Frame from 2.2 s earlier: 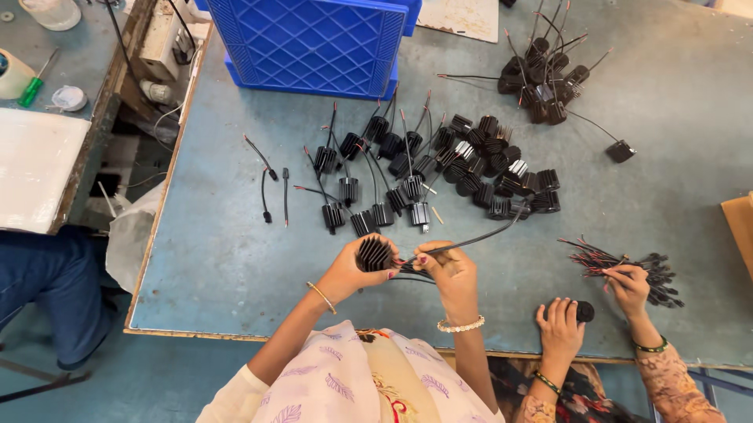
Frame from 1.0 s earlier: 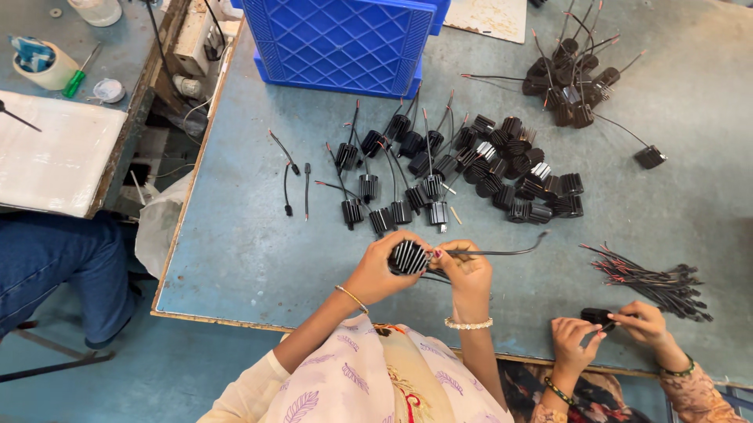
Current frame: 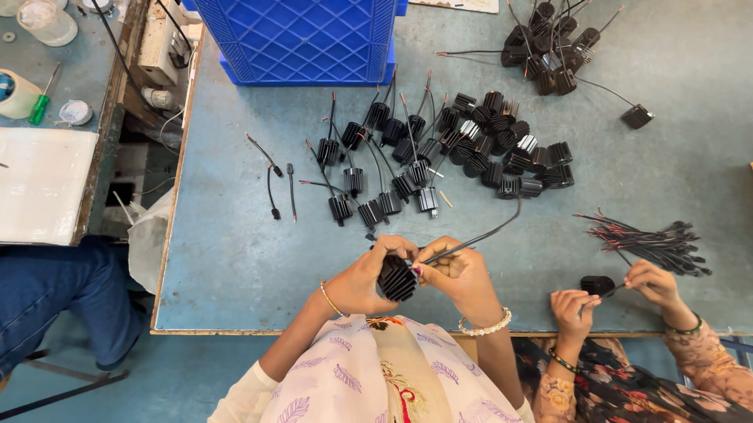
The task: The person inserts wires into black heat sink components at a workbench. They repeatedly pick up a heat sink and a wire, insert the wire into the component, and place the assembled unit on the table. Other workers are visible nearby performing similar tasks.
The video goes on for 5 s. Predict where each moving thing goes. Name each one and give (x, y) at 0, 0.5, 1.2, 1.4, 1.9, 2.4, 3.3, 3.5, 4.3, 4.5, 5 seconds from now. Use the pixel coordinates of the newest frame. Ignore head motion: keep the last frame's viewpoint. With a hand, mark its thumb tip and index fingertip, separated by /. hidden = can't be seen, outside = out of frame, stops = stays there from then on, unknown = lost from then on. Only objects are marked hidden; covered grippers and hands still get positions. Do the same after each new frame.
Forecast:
black finned heat sink: (395, 278) (399, 279) (398, 264) (397, 263) (395, 254) (393, 255) (392, 262) stops
black wire with connector: (482, 236) (479, 233) (484, 267) (494, 285) (476, 295) (473, 301) (478, 284) (481, 274) (498, 252) (493, 250) (502, 248)
left hand: (399, 302)/(401, 257) (397, 302)/(404, 256) (411, 286)/(400, 250) (405, 265)/(406, 252) (387, 231)/(405, 244) (386, 228)/(403, 247) (387, 231)/(402, 263) (392, 237)/(402, 268) (393, 235)/(400, 268) (394, 237)/(403, 268) (391, 229)/(408, 267)
right hand: (419, 269)/(422, 260) (416, 269)/(424, 266) (421, 259)/(419, 270) (417, 267)/(419, 270) (408, 278)/(412, 270) (421, 275)/(410, 263) (419, 266)/(420, 261) (417, 281)/(422, 275) (429, 264)/(435, 260) (425, 267)/(429, 262) (427, 261)/(430, 254)

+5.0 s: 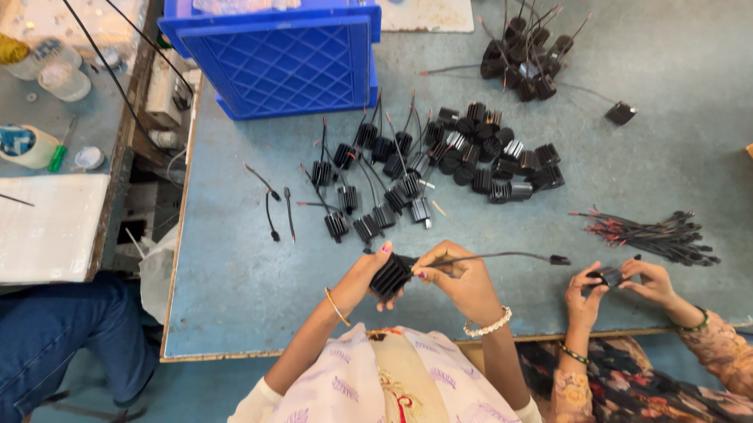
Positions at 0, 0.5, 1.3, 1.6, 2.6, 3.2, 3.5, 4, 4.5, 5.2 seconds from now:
black finned heat sink: (391, 276) (388, 279) (383, 278) (383, 277) (385, 279) (385, 282) (384, 280) (383, 260) (389, 266) (372, 257)
black wire with connector: (491, 255) (493, 261) (490, 286) (488, 286) (488, 277) (482, 270) (481, 269) (496, 272) (508, 250) (493, 256)
left hand: (384, 244)/(404, 281) (381, 243)/(404, 283) (374, 241)/(399, 284) (373, 240)/(398, 283) (377, 243)/(398, 286) (382, 246)/(400, 288) (379, 244)/(398, 285) (380, 252)/(400, 262) (403, 286)/(399, 272) (400, 265)/(385, 256)
right hand: (420, 272)/(423, 266) (418, 280)/(419, 273) (414, 285)/(417, 279) (410, 289)/(415, 283) (414, 294)/(418, 290) (414, 289)/(414, 285) (410, 291)/(412, 287) (427, 272)/(429, 265) (493, 248)/(499, 247) (439, 254)/(442, 252)

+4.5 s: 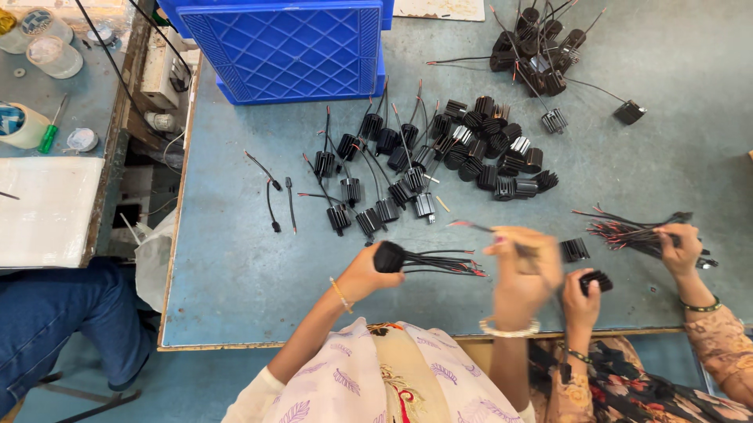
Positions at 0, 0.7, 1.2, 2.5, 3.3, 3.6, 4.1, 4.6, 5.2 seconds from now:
black finned heat sink: (388, 257) (372, 248) (368, 249) (369, 247) (390, 267) (389, 265) stops
black wire with connector: (512, 241) (495, 247) (493, 244) (475, 238) (490, 240) (488, 238) (479, 247) (476, 248) (446, 245)
left hand: (403, 277)/(398, 263) (400, 256)/(385, 247) (396, 257)/(379, 242) (395, 257)/(381, 240) (371, 250)/(404, 267) (374, 242)/(403, 265) (371, 236)/(401, 261) stops
right hand: (496, 238)/(502, 238) (441, 245)/(443, 243) (441, 247)/(443, 247) (429, 249)/(427, 244) (411, 276)/(414, 263) (401, 275)/(407, 258) (398, 273)/(401, 270) (399, 273)/(405, 272) (401, 266)/(413, 270)

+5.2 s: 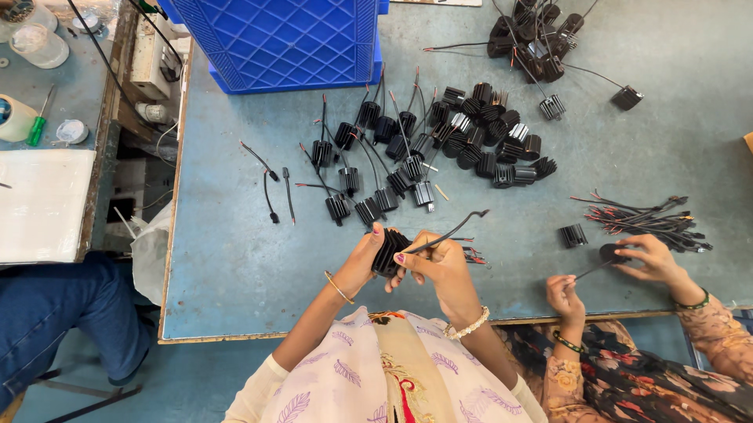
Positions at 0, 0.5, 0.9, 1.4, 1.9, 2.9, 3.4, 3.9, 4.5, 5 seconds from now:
black finned heat sink: (391, 253) (387, 257) (374, 263) (377, 279) (376, 286) (385, 287) (383, 292) stops
black wire with connector: (445, 237) (435, 254) (437, 253) (443, 241) (440, 232) (434, 239) (423, 252) (419, 253) (413, 255) (408, 263)
left hand: (373, 225)/(401, 255) (385, 230)/(402, 256) (370, 229)/(391, 263) (373, 246)/(389, 281) (371, 256)/(390, 283) (380, 251)/(398, 289) (380, 257)/(397, 294) (378, 257)/(394, 292) (378, 257)/(392, 296) (377, 259)/(391, 300)
right hand: (400, 258)/(412, 262) (393, 274)/(394, 269) (404, 252)/(395, 255) (388, 269)/(393, 269) (401, 270)/(399, 262) (418, 255)/(416, 250) (415, 259)/(414, 253) (413, 260)/(411, 252) (416, 254)/(414, 250) (415, 254)/(414, 250)

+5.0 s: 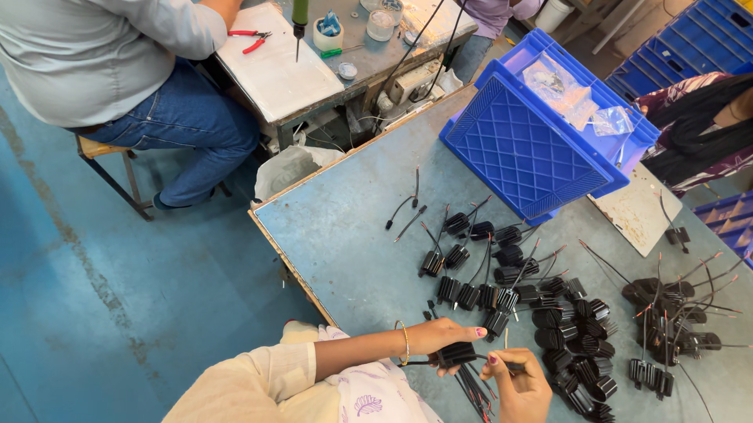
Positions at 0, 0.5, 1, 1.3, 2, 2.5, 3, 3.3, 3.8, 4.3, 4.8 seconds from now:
black finned heat sink: (456, 354) (456, 352) (449, 316) (427, 283) (422, 274) (457, 356) (452, 327) (464, 334) (510, 339) (505, 331) (505, 331)
black wire with connector: (481, 357) (453, 356) (425, 347) (426, 328) (448, 315) (484, 341) (454, 318) (473, 310) (530, 318) (537, 302) (537, 302)
black finned heat sink: hidden hidden hidden hidden hidden hidden (572, 374) (572, 374) (572, 374) (568, 367) (499, 343)
left hand: (481, 329)/(455, 365) (481, 326)/(459, 363) (451, 282)/(462, 316) (410, 254)/(436, 277) (417, 252)/(426, 262) (469, 342)/(478, 345) (460, 307)/(468, 321) (464, 318)/(467, 310) (453, 331)/(449, 329) (450, 333)/(449, 332) (456, 316)/(459, 322)
right hand: (494, 358)/(495, 355) (499, 355)/(504, 352) (464, 334)/(463, 328) (420, 331)/(412, 346) (460, 336)/(445, 348) (521, 337)/(500, 352) (466, 342)/(474, 324) (458, 339)/(477, 322) (500, 332)/(518, 337) (550, 362)/(583, 362) (481, 347)/(499, 341)

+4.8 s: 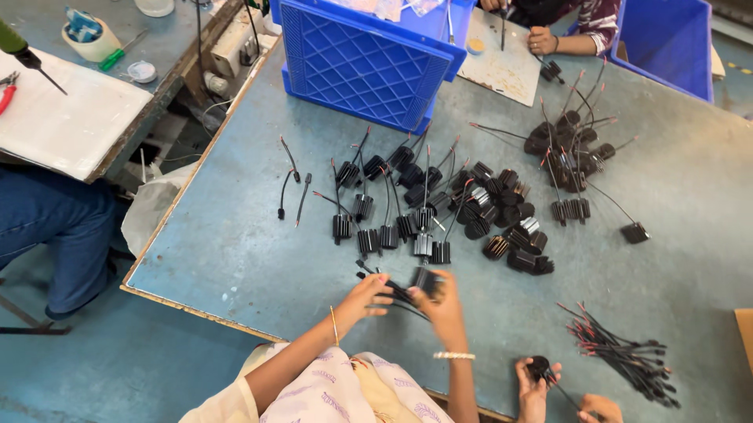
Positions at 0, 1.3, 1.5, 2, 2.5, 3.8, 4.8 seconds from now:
black finned heat sink: (426, 283) (343, 293) (342, 293) (345, 291) (347, 290) (352, 288) (369, 306)
black wire with connector: hidden (418, 295) (422, 289) (434, 293) (435, 283) (474, 282) (501, 339)
left hand: (380, 280)/(389, 281) (339, 266)/(358, 275) (340, 267)/(358, 276) (340, 266)/(358, 276) (342, 265)/(359, 275) (348, 265)/(363, 275) (356, 265)/(393, 300)
right hand: (416, 293)/(430, 276) (437, 300)/(441, 299) (444, 299)/(446, 299) (446, 302)/(446, 298) (450, 291)/(452, 295) (630, 255)/(632, 243) (438, 316)/(433, 307)

